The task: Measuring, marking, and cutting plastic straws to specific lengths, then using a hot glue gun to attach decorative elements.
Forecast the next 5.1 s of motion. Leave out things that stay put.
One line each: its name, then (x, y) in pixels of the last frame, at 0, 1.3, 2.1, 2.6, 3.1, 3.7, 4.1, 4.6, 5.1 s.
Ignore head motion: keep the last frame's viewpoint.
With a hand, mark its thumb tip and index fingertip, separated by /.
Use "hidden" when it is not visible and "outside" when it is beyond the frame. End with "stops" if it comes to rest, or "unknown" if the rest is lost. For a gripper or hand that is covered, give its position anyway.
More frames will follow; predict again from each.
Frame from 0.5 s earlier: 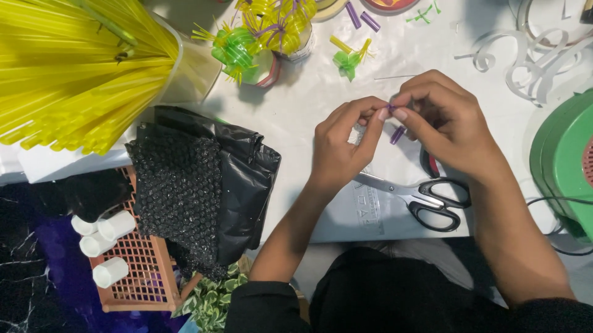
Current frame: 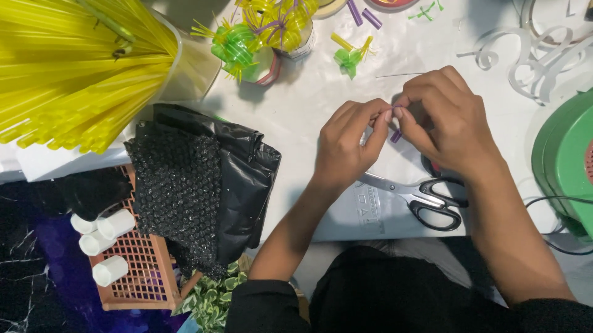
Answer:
short purple straw piece: (390, 108) (390, 104) (388, 113) (394, 114) (394, 112) (396, 112) (397, 108) (399, 107) (402, 106)
left hand: (385, 111)/(388, 113) (379, 107)/(388, 99) (390, 116)/(391, 108) (394, 117)/(392, 113) (388, 116)/(387, 112) (390, 119)/(393, 112) (390, 114)/(393, 107) (388, 111)/(391, 107) (392, 115)/(399, 107)
right hand: (398, 104)/(404, 102) (396, 107)/(394, 99) (399, 109)/(398, 108) (397, 111)/(398, 109) (399, 114)/(394, 109) (399, 113)/(400, 114) (396, 114)/(401, 106) (398, 101)/(406, 107) (398, 101)/(407, 109)

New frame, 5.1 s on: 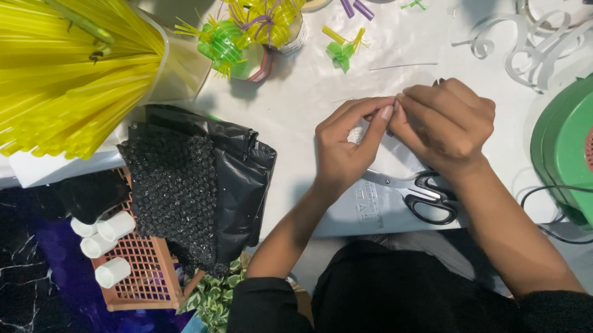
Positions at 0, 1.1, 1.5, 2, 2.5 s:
short purple straw piece: (395, 100) (380, 95) (388, 100) (384, 106) (388, 100)
left hand: (385, 110)/(392, 101) (374, 104)/(376, 91) (377, 106)/(385, 97) (387, 111)/(388, 98) (381, 107)/(385, 94)
right hand: (390, 96)/(401, 103) (389, 109)/(381, 101) (390, 98)/(394, 97) (394, 100)/(396, 104) (394, 100)/(392, 96)

